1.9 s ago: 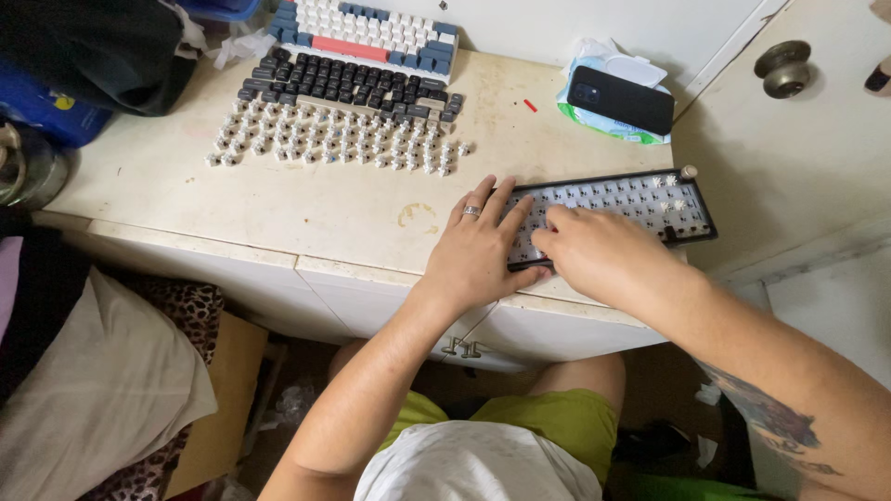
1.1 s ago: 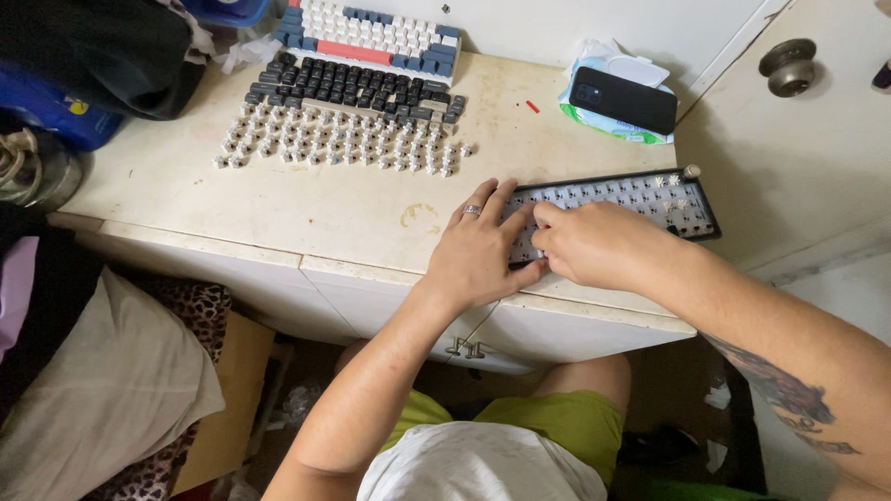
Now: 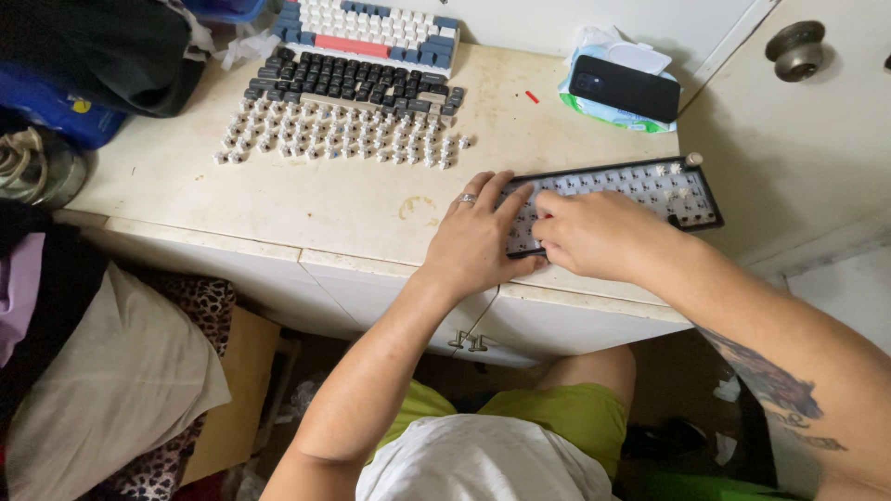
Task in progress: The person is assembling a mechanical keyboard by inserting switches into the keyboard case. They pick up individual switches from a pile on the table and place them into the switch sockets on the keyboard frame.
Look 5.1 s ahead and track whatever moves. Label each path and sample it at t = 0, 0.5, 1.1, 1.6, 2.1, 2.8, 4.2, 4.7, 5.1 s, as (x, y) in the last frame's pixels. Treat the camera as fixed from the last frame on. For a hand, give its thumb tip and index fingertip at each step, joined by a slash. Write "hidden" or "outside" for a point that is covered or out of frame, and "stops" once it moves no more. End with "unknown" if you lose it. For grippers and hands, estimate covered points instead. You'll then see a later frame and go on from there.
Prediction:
black keyboard case: (599, 209) (584, 204) (574, 204) (578, 207) stops
left hand: (537, 264)/(527, 185) (526, 260)/(509, 184) (532, 262)/(505, 181) (530, 260)/(503, 182) (526, 259)/(503, 180) (522, 259)/(503, 184) (520, 258)/(513, 198) stops
right hand: (548, 248)/(556, 243) (538, 243)/(543, 241) (547, 202)/(544, 203) (556, 231)/(559, 227) (540, 250)/(541, 243) stops

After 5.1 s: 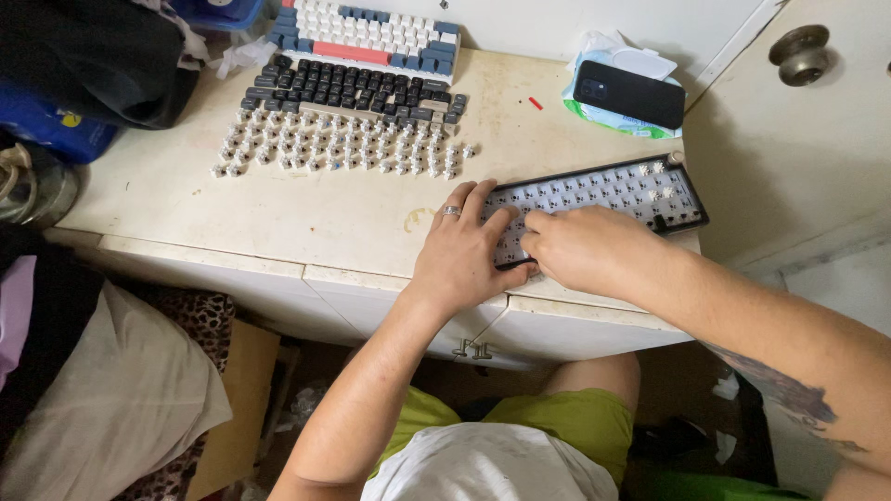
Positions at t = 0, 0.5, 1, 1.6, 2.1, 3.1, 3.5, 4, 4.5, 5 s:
black keyboard case: (585, 212) (585, 211) (585, 212) (585, 216) (586, 223) (610, 231) stops
red switch puller: hidden hidden hidden hidden (552, 216) (312, 227) (312, 232) (308, 232) (306, 200) (505, 167)
white keyboard switch: hidden hidden hidden hidden (522, 212) hidden hidden hidden hidden (271, 171)
left hand: (528, 271)/(512, 211) (525, 271)/(511, 211) (524, 272)/(512, 210) (524, 273)/(509, 213) (522, 254)/(503, 203) (269, 191)/(259, 180) (269, 185)/(263, 177) (237, 184)/(234, 183) (289, 204)/(276, 180) (473, 251)/(467, 217)
right hand: (544, 262)/(547, 253) (541, 262)/(548, 253) (538, 264)/(545, 252) (535, 258)/(545, 255) (539, 225)/(532, 210) (319, 226)/(322, 230) (312, 231)/(313, 228) (310, 232)/(314, 231) (314, 207)/(309, 195) (514, 175)/(519, 166)

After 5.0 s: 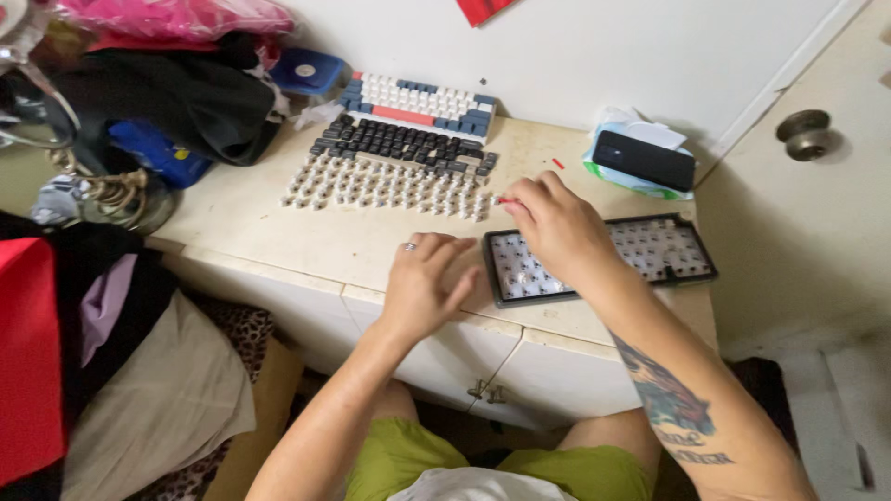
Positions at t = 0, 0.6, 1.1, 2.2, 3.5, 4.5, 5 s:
black keyboard case: (599, 260) (583, 253) (583, 244) (580, 257) (578, 253) stops
red switch puller: (504, 202) (588, 267) hidden hidden hidden hidden hidden
left hand: (474, 271)/(471, 242) (566, 303)/(539, 220) (572, 294)/(540, 211) (562, 305)/(539, 218) (560, 300)/(537, 218) stops
right hand: (510, 208)/(516, 201) (592, 271)/(597, 263) (597, 279)/(590, 271) (593, 280)/(587, 277) (589, 286)/(583, 279) (592, 283)/(590, 276) (590, 283)/(583, 274)

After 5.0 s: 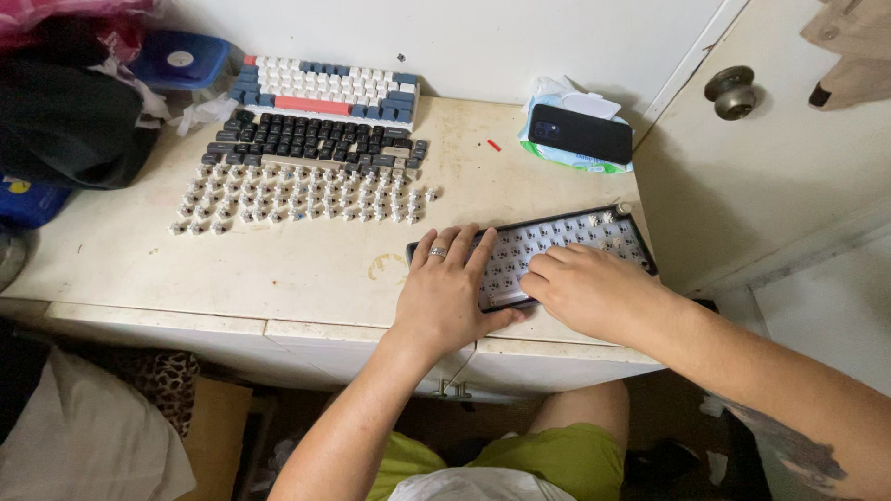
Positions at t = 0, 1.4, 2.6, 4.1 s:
left hand: (521, 319)/(487, 228) (518, 315)/(479, 233) (517, 310)/(486, 245) (519, 320)/(483, 246)

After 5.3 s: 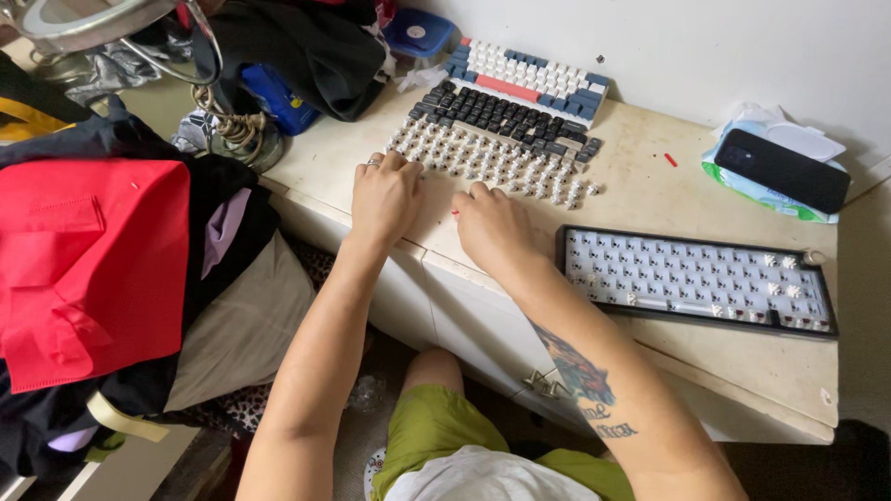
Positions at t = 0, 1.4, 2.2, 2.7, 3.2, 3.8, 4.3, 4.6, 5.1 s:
black keyboard case: (695, 281) (695, 281) (666, 260) (604, 246) (588, 245) (589, 245) (588, 242) (598, 244) (616, 255)
red switch puller: (455, 213) hidden (713, 265) (699, 272) hidden hidden (672, 236) (701, 251) (726, 235)
white keyboard switch: (718, 310) (718, 310) hidden hidden hidden hidden (652, 222) (617, 204) (557, 173)
left hand: (417, 180)/(419, 171) (424, 186)/(424, 157) (673, 319)/(663, 212) (605, 301)/(604, 201) (637, 295)/(614, 207) (636, 294)/(615, 211) (638, 298)/(618, 207) (642, 270)/(649, 214) (668, 225)/(672, 212)
right hand: (465, 214)/(466, 213) (463, 221)/(463, 217) (722, 266)/(724, 262) (701, 276)/(704, 271) (658, 281)/(657, 277) (651, 292)/(655, 287) (686, 256)/(674, 247) (684, 247)/(687, 238) (711, 225)/(705, 204)

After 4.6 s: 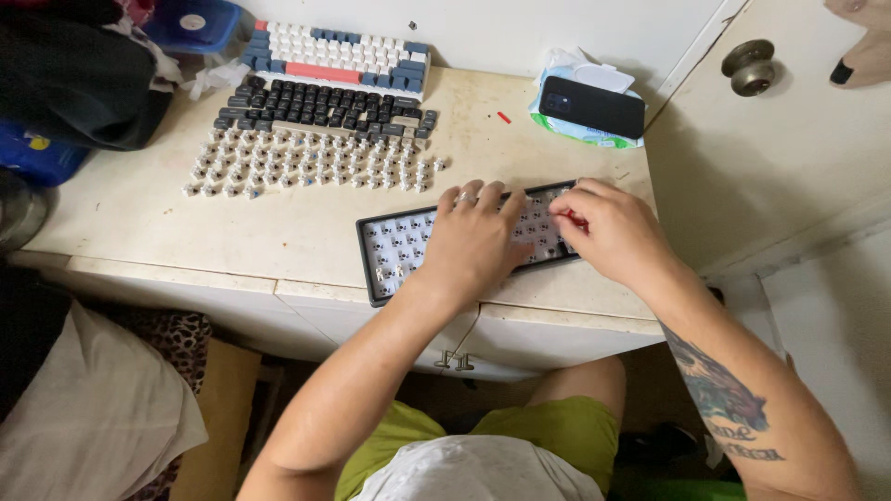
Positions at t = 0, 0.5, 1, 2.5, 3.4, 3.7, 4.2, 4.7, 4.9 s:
black keyboard case: (480, 241) (502, 248) stops
red switch puller: (572, 218) (589, 198) (500, 216) hidden hidden hidden hidden hidden hidden
white keyboard switch: (487, 192) (418, 174) (335, 154) (280, 198) (260, 206) (267, 214) (269, 191) stops
left hand: (527, 250)/(518, 193) (537, 198)/(537, 184) (329, 155)/(335, 148) (305, 199)/(269, 203) (268, 211)/(262, 195) (274, 220)/(275, 210) (262, 198)/(264, 193) (270, 201)/(271, 193) (270, 199)/(267, 193)
right hand: (557, 218)/(557, 208) (574, 192)/(564, 173) (475, 214)/(460, 199) (371, 256)/(357, 249) stops

